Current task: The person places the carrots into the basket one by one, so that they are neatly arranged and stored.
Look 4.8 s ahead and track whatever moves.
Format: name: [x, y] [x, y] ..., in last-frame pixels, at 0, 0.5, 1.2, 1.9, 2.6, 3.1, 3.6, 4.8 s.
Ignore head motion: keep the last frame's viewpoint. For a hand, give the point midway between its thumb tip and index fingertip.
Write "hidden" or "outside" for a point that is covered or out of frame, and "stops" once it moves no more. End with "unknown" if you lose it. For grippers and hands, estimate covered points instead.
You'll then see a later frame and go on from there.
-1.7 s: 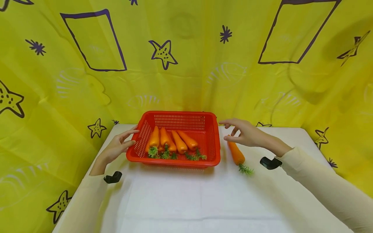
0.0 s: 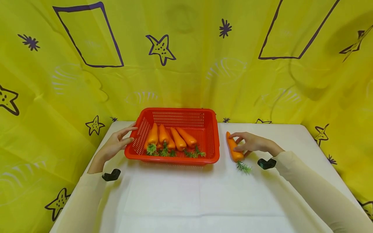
orange carrot with green leaves: [234, 148] [234, 148] [234, 149] [235, 138] [229, 131] [206, 123] [186, 124] [173, 133]
right hand: [234, 145] [232, 145] [233, 145] [236, 135] [230, 127] [207, 120] [186, 121] [170, 130]

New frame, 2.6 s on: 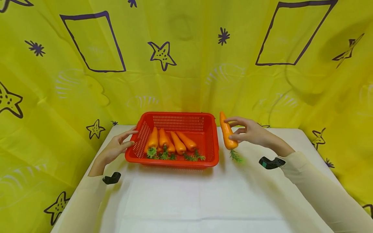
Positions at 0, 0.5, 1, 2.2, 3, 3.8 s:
orange carrot with green leaves: [228, 133] [206, 126] [186, 127] [173, 137] stops
right hand: [229, 130] [206, 123] [186, 124] [170, 133] [170, 133] [174, 128]

